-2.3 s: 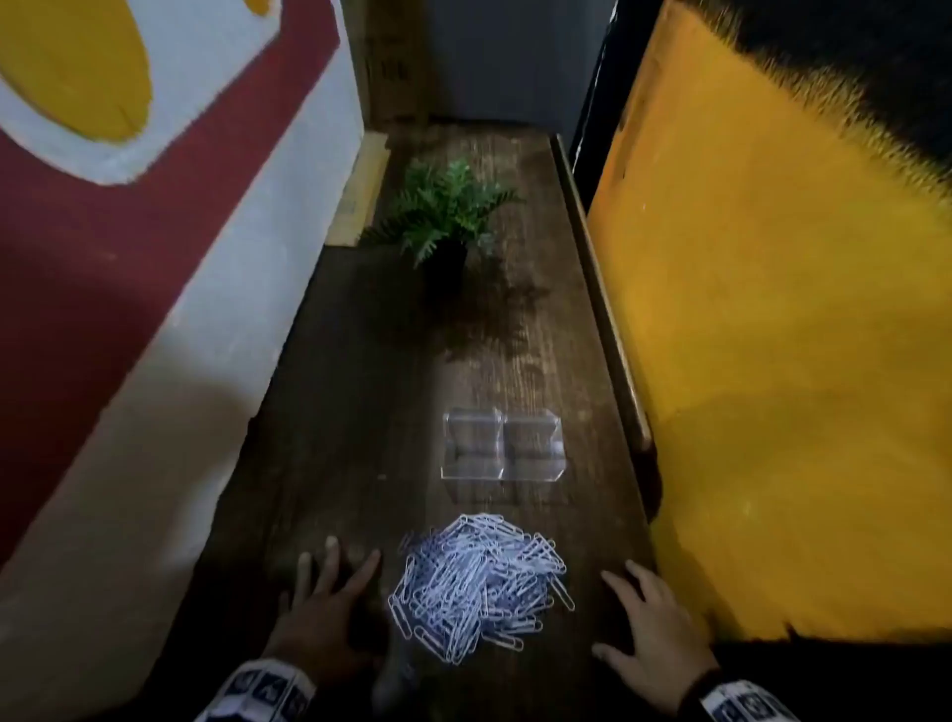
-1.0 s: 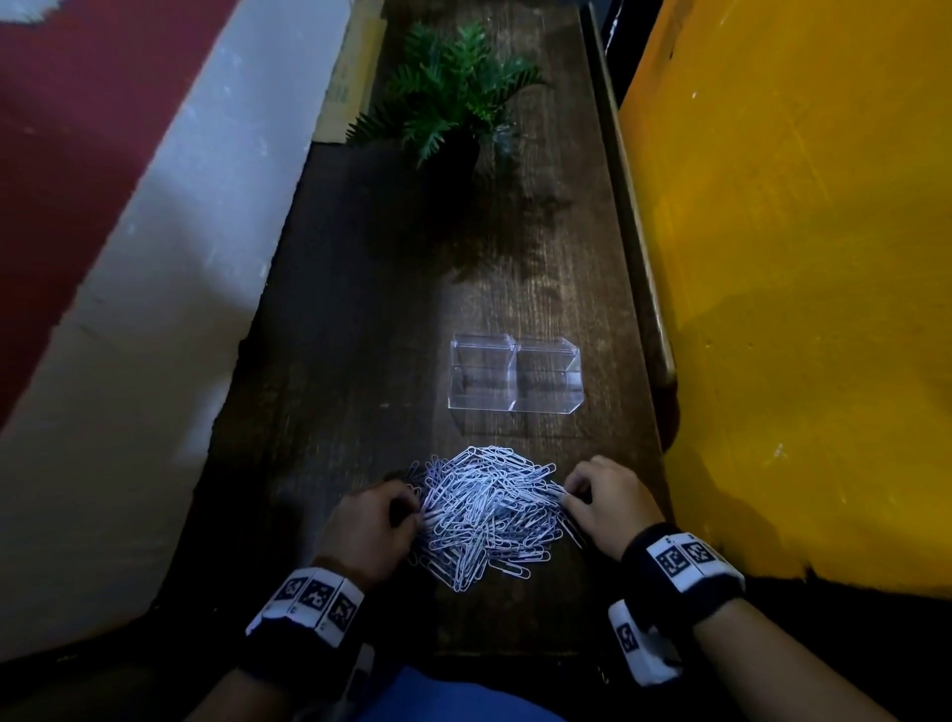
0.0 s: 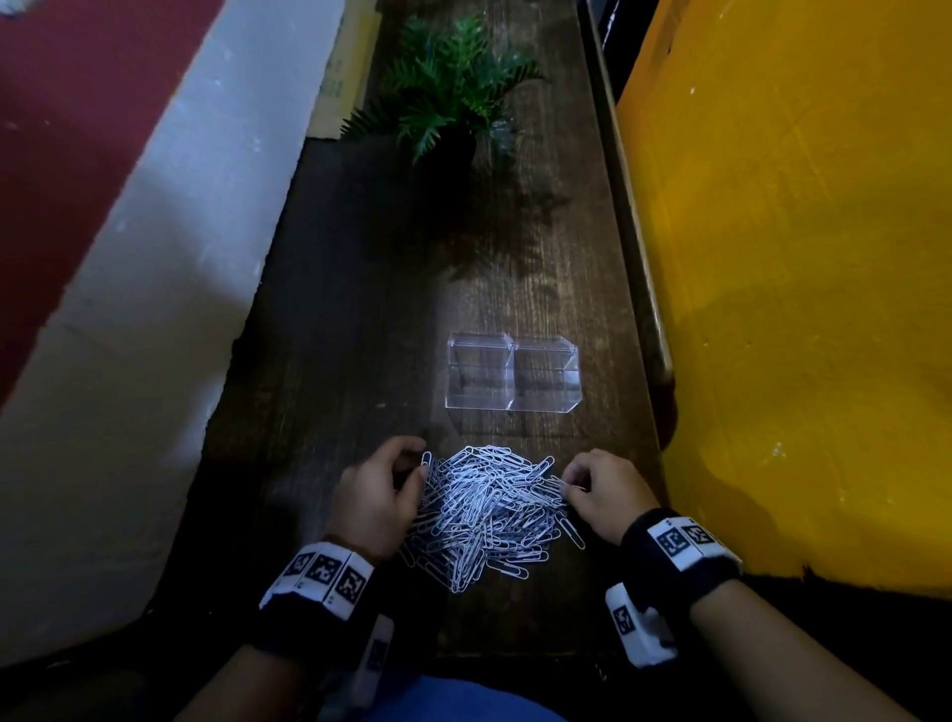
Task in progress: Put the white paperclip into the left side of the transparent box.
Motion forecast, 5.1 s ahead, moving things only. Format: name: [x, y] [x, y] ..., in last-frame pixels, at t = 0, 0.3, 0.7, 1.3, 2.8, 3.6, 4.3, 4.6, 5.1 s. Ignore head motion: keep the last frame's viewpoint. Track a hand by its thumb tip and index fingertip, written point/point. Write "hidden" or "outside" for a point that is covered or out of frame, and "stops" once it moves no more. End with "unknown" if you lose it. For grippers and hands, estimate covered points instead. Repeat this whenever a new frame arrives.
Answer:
white paperclip: [425, 463] [437, 442] [444, 381] [491, 364] hidden hidden hidden hidden hidden
small bunch of white paperclips: hidden [570, 469] [564, 448] [553, 432] hidden hidden hidden hidden hidden
small bunch of white paperclips: hidden hidden hidden hidden hidden [551, 455] [512, 422] [511, 419] [526, 426]
left hand: [426, 470]/[424, 447] [433, 453]/[439, 430] [448, 404]/[450, 370] [478, 366]/[508, 348] [481, 488]/[473, 478] [455, 478]/[452, 469] [455, 460]/[454, 463] [440, 451]/[446, 426] [465, 449]/[464, 444]
right hand: [559, 487]/[563, 490] [567, 484]/[565, 476] [560, 457]/[560, 456] [552, 456]/[551, 441] [547, 451]/[536, 442] [556, 468]/[546, 443] [523, 438]/[507, 441] [501, 443]/[508, 444] [524, 450]/[527, 460]

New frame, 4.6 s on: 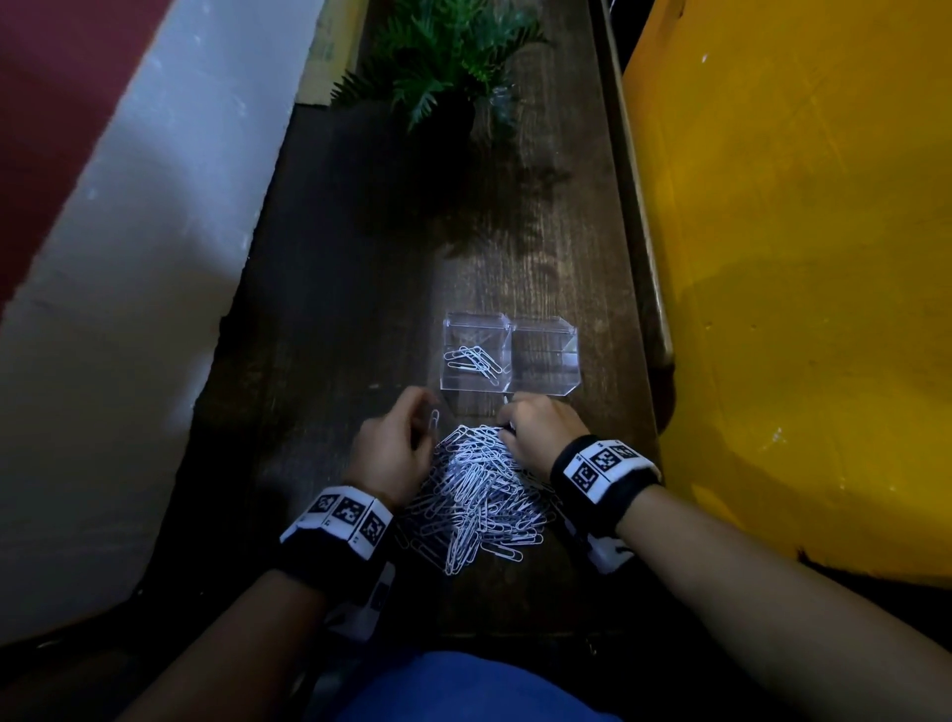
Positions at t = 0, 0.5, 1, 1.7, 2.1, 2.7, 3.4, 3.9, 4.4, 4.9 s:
small bunch of white paperclips: [507, 402] [522, 409] [540, 417] [517, 394] [516, 340] hidden hidden hidden hidden hidden
white paperclip: [434, 421] [450, 423] [465, 424] [475, 342] hidden hidden hidden hidden hidden hidden
left hand: [435, 434]/[441, 409] [460, 433]/[459, 427] [449, 420]/[448, 423] [477, 351]/[481, 331] [415, 377]/[424, 359] [466, 460]/[459, 452] [462, 458]/[456, 445] [448, 447]/[445, 442] [430, 423]/[445, 414] [459, 425]/[463, 427]
right hand: [496, 427]/[504, 427] [520, 434]/[523, 444] [535, 436]/[537, 446] [521, 410]/[527, 412] [510, 351]/[510, 358] [501, 394]/[494, 391] [525, 434]/[522, 440] [517, 424]/[497, 429] [487, 425]/[485, 435] [497, 426]/[497, 436]

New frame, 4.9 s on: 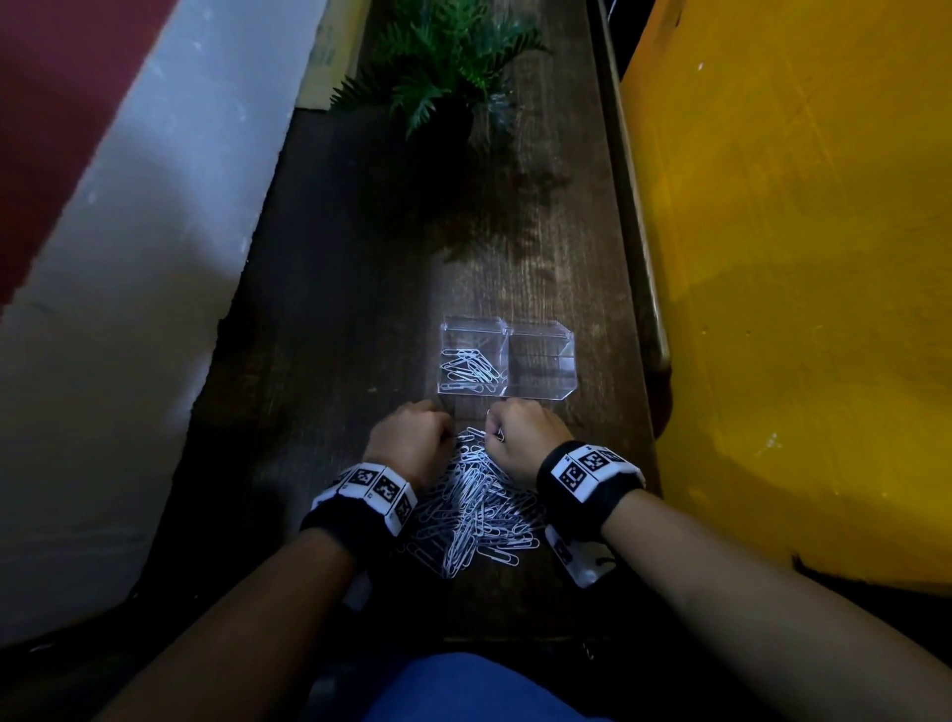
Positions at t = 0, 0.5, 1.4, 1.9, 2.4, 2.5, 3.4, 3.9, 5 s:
white paperclip: hidden [486, 429] [494, 424] [503, 410] [486, 348] hidden hidden hidden hidden
left hand: [456, 429]/[460, 431] [448, 427]/[442, 430] [437, 432]/[440, 435] [456, 361]/[458, 370] [462, 363]/[478, 329] [465, 356]/[476, 322] [460, 482]/[456, 479] [442, 482]/[440, 483] [442, 455]/[445, 456]
right hand: [494, 430]/[494, 440] [496, 437]/[496, 438] [494, 430]/[487, 417] [503, 417]/[500, 405] [487, 358]/[480, 338] [480, 359]/[474, 340] [522, 479]/[528, 481] [524, 472]/[526, 475] [507, 437]/[494, 413]

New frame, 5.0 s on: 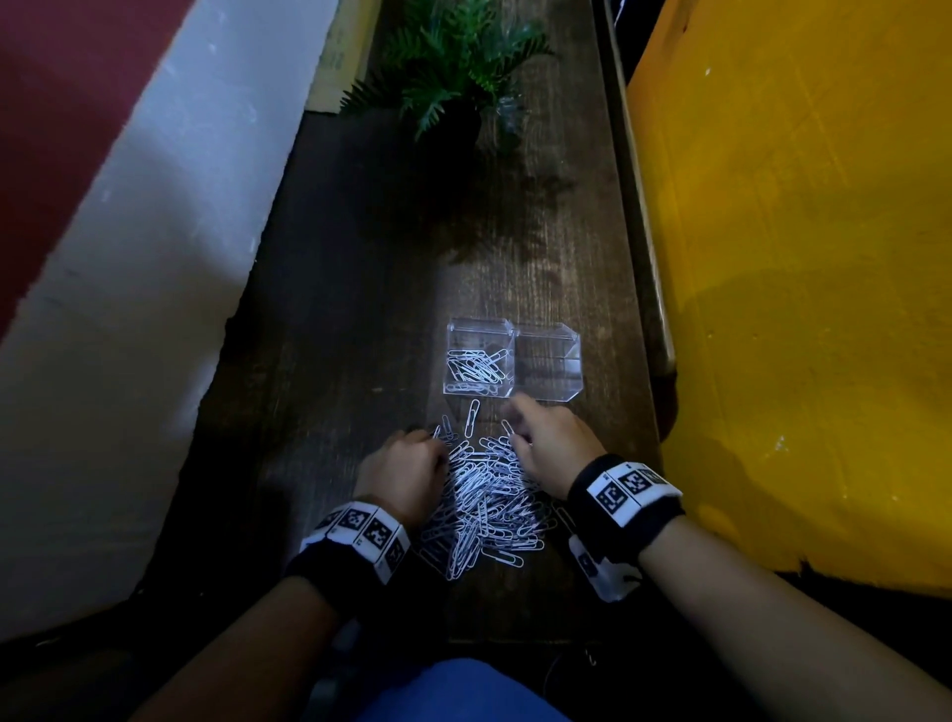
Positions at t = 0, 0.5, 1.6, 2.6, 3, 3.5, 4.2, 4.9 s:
left hand: [448, 455]/[451, 456] [436, 441]/[435, 440] [452, 357]/[468, 356] [467, 501]/[457, 489] [447, 485]/[447, 470] [440, 472]/[442, 466] [440, 494]/[446, 481] [435, 486]/[437, 463]
right hand: [513, 438]/[500, 414] [483, 421]/[475, 418] [506, 381]/[503, 358] [477, 478]/[473, 461] [471, 476]/[467, 469] [475, 457]/[475, 460] [498, 462]/[481, 468] [485, 474]/[491, 475]

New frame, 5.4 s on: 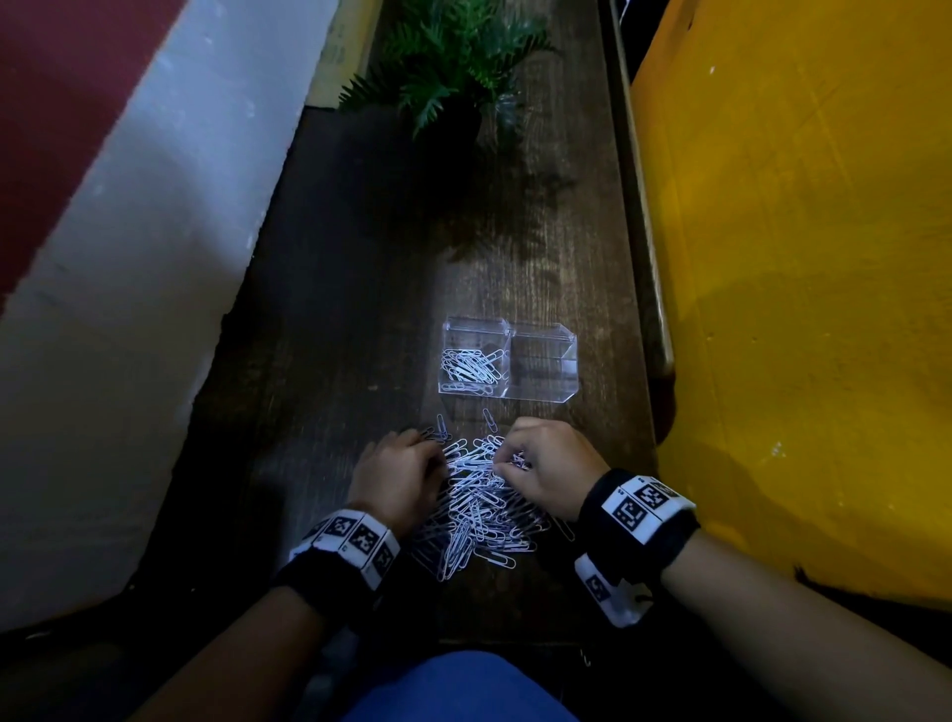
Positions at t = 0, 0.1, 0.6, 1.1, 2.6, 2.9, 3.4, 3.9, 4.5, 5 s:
white paperclip: hidden hidden hidden hidden hidden hidden [450, 430] [451, 393] hidden hidden
white paperclip: hidden hidden hidden hidden hidden hidden [476, 433] [490, 417] [470, 351] hidden
left hand: [451, 460]/[447, 457] [445, 459]/[443, 459] [444, 427]/[439, 430] [462, 369]/[460, 372] [430, 430]/[428, 431] [440, 441]/[443, 430] [442, 425]/[439, 430] [443, 409]/[453, 385] [442, 406]/[445, 401] [434, 451]/[436, 445]
right hand: [491, 464]/[497, 469] [493, 459]/[499, 465] [503, 459]/[501, 444] [480, 473]/[496, 460] [464, 456]/[469, 439] [474, 451]/[477, 454] [484, 437]/[471, 422] [491, 423]/[491, 417] [476, 351]/[471, 339] [463, 468]/[463, 458]

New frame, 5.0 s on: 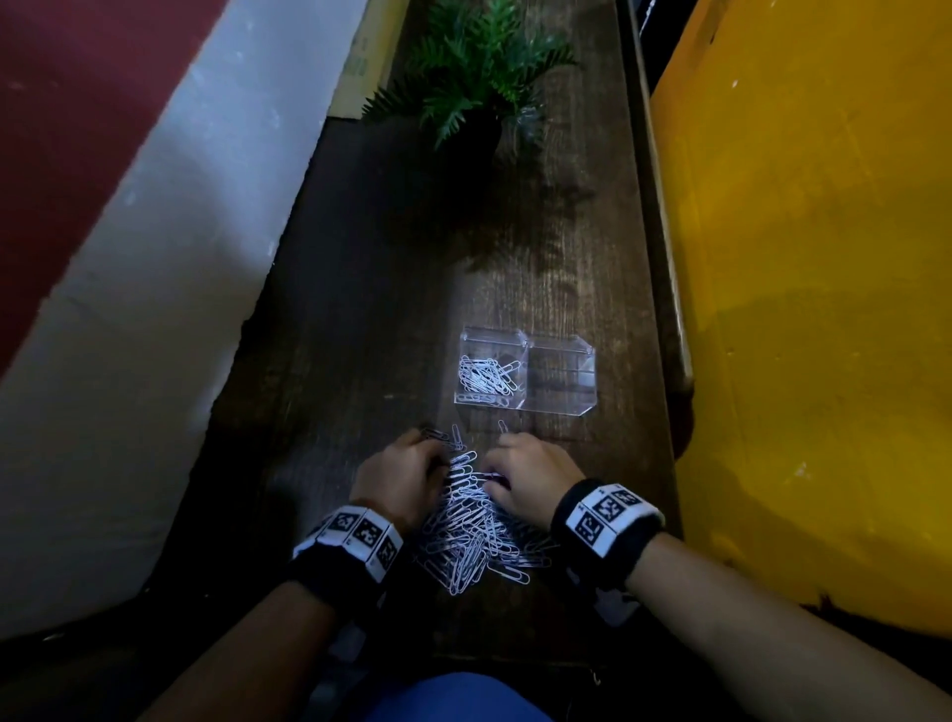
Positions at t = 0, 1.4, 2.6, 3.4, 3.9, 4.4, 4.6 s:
white paperclip: hidden [499, 436] [496, 456] [504, 367] hidden hidden hidden
left hand: [450, 461]/[452, 455] [440, 484]/[434, 484] [435, 442]/[436, 436] [455, 396]/[463, 382] [458, 483]/[459, 476] [446, 483]/[448, 474] [437, 485]/[440, 472]
right hand: [479, 478]/[479, 469] [499, 438]/[497, 431] [499, 467]/[502, 461] [506, 374]/[502, 365] [486, 388]/[480, 368] [470, 474]/[478, 471] [479, 464]/[480, 468]

